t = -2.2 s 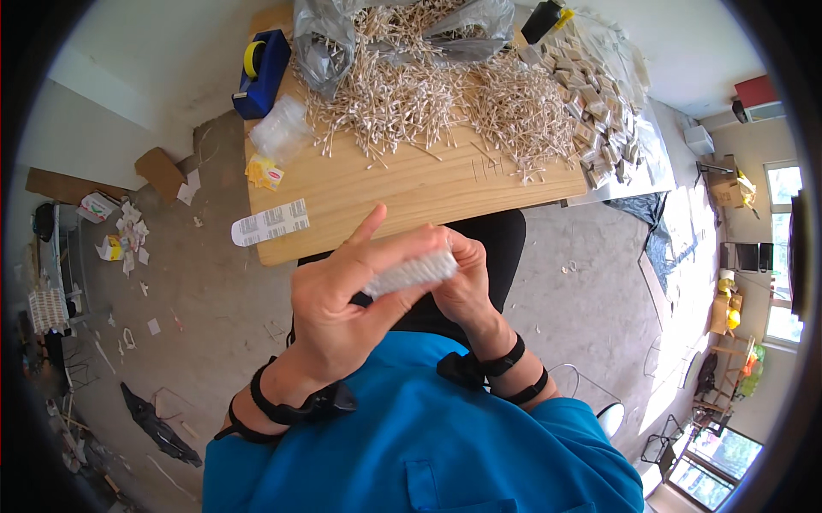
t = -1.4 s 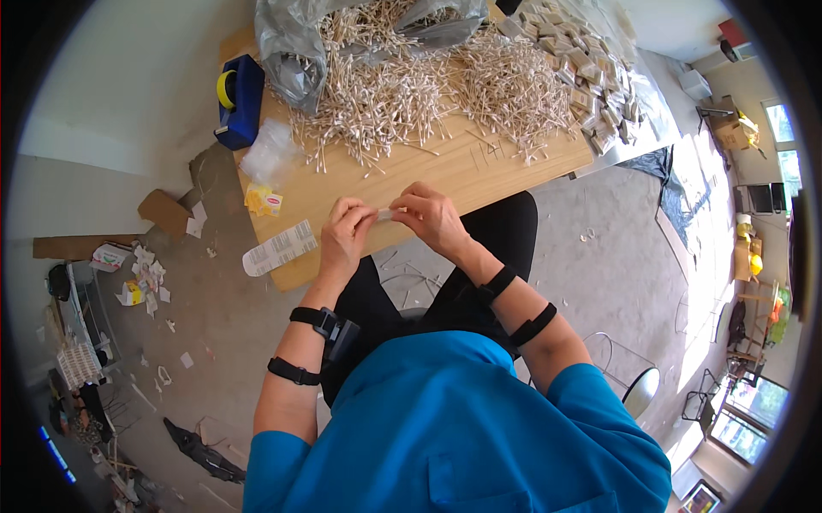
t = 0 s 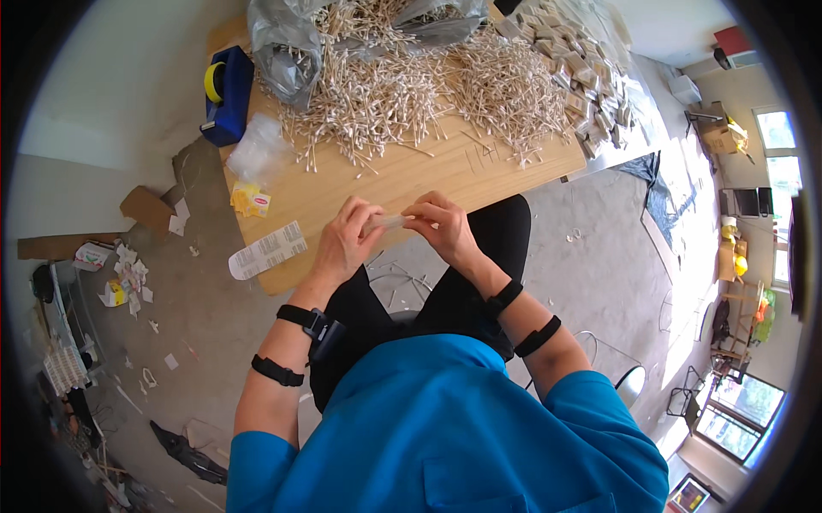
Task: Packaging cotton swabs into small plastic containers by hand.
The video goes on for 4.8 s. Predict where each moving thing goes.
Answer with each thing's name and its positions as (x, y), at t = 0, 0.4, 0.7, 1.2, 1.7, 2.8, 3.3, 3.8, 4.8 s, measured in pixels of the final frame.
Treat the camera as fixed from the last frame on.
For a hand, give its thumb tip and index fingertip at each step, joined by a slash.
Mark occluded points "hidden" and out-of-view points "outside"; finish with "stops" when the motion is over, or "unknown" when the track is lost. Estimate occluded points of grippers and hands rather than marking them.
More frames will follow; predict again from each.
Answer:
small clear packet of cotton swabs: (389, 222) (393, 221) (393, 222) (382, 230) (388, 238) (395, 229) (393, 231) (391, 240) (389, 219)
left hand: (379, 225)/(377, 216) (386, 222)/(385, 217) (388, 214)/(383, 210) (377, 232)/(373, 224) (382, 236)/(378, 234) (380, 231)/(375, 224) (385, 231)/(384, 225) (385, 238)/(385, 234) (381, 225)/(382, 219)
right hand: (405, 225)/(405, 211) (402, 219)/(403, 217) (403, 215)/(405, 215) (392, 235)/(392, 223) (399, 231)/(400, 229) (400, 230)/(402, 215) (399, 229)/(402, 225) (395, 237)/(400, 233) (400, 222)/(395, 216)

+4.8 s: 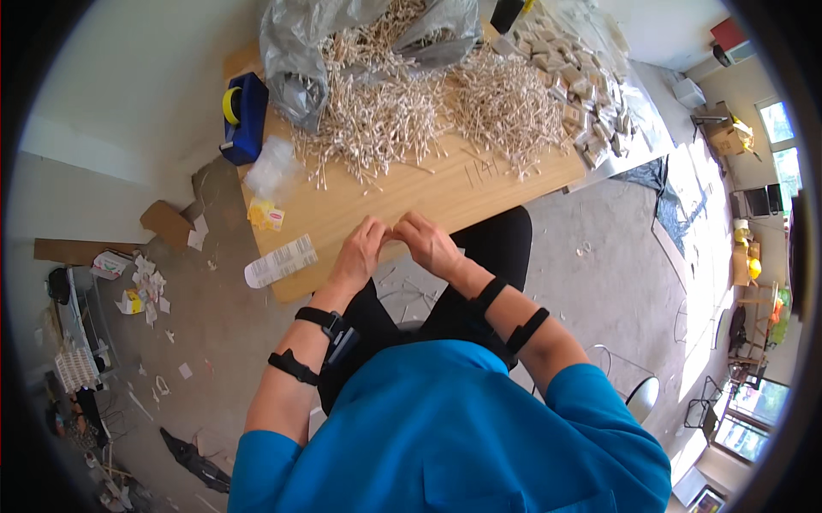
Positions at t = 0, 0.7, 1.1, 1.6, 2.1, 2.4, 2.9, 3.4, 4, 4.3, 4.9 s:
small clear packet of cotton swabs: (392, 239) (470, 281) (466, 286) (365, 247) (386, 267) (384, 259) (367, 240) stops
left hand: (385, 244)/(385, 238) (487, 288)/(452, 232) (478, 288)/(441, 227) (314, 258)/(328, 217) (358, 254)/(357, 237) (363, 248)/(361, 243) (357, 238)/(358, 235) (359, 242)/(357, 238) (366, 250)/(365, 237) (366, 246)/(365, 239) (363, 243)/(362, 240)
right hand: (403, 241)/(397, 236) (423, 240)/(399, 226) (414, 249)/(385, 235) (419, 243)/(419, 223) (406, 248)/(411, 232) (400, 248)/(401, 235) (377, 240)/(382, 233) (375, 243)/(379, 239) (383, 244)/(384, 232) (380, 242)/(382, 233) (377, 240)/(381, 235)

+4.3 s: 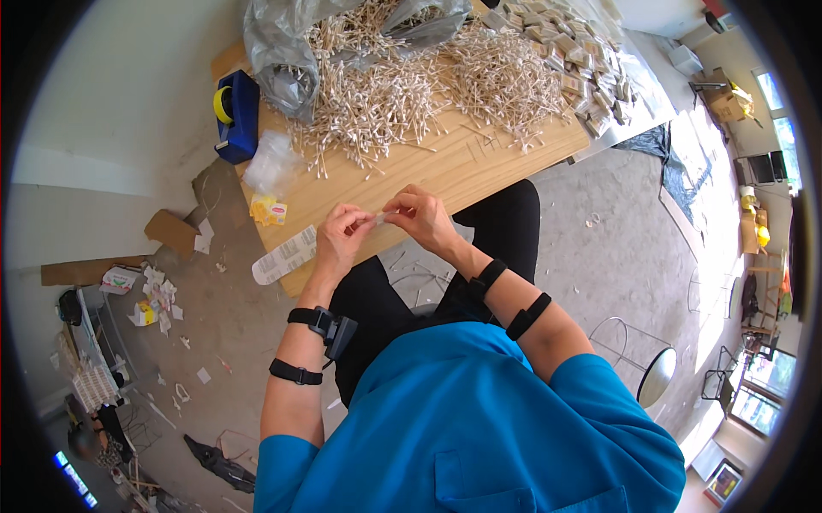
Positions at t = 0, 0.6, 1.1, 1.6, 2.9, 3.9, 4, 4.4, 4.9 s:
left hand: (373, 224)/(371, 217) (371, 222)/(369, 219) (378, 225)/(375, 221) (358, 224)/(356, 216) (404, 195)/(404, 173) (396, 234)/(383, 220) (379, 254)/(369, 243) (384, 243)/(376, 227) (403, 207)/(405, 188)
right hand: (388, 219)/(389, 210) (384, 217)/(388, 212) (384, 227)/(388, 221) (395, 209)/(395, 207) (450, 255)/(452, 259) (409, 184)/(409, 190) (408, 184)/(408, 191) (410, 186)/(410, 193) (441, 223)/(443, 231)

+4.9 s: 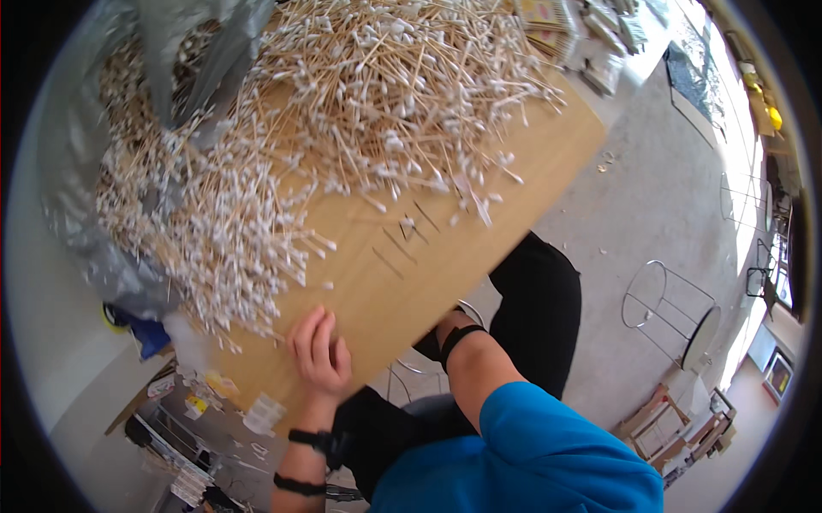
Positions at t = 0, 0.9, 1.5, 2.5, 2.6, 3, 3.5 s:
small clear packet of cotton swabs: hidden (417, 335) (515, 480) (562, 408) (568, 377) (600, 399) (589, 394)
left hand: (340, 338)/(330, 314) (326, 437)/(313, 422) (518, 498)/(528, 460) (578, 395)/(581, 370) (565, 388)/(568, 362) (578, 413)/(599, 401) (540, 433)/(553, 407)
right hand: (418, 250)/(424, 255) (437, 339)/(441, 335) (530, 486)/(525, 454) (529, 424)/(600, 391) (523, 411)/(565, 381) (613, 381)/(567, 383) (611, 400)/(572, 387)

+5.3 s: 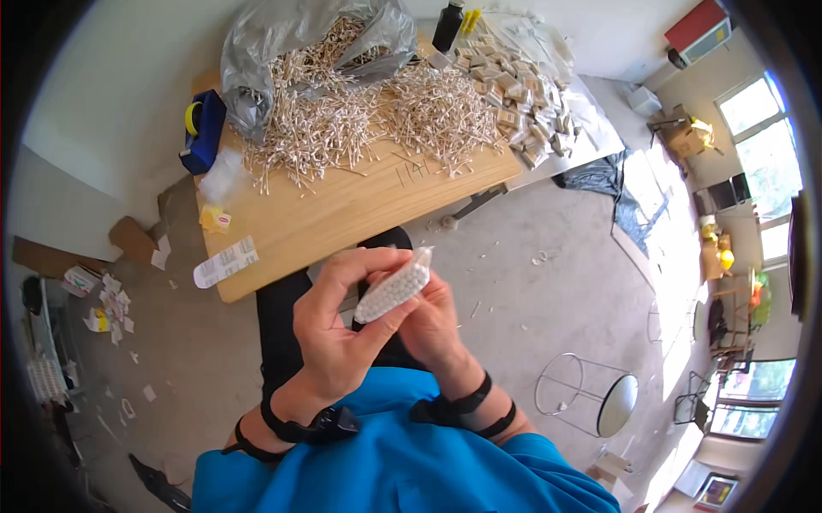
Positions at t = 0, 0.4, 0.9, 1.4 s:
small clear packet of cotton swabs: (393, 287) (365, 299) (319, 299) (288, 259)
left hand: (401, 301)/(386, 246) (362, 308)/(351, 276) (326, 300)/(306, 269) (286, 265)/(274, 239)
right hand: (398, 277)/(384, 263) (345, 297)/(331, 286) (312, 288)/(302, 274) (319, 259)/(308, 250)

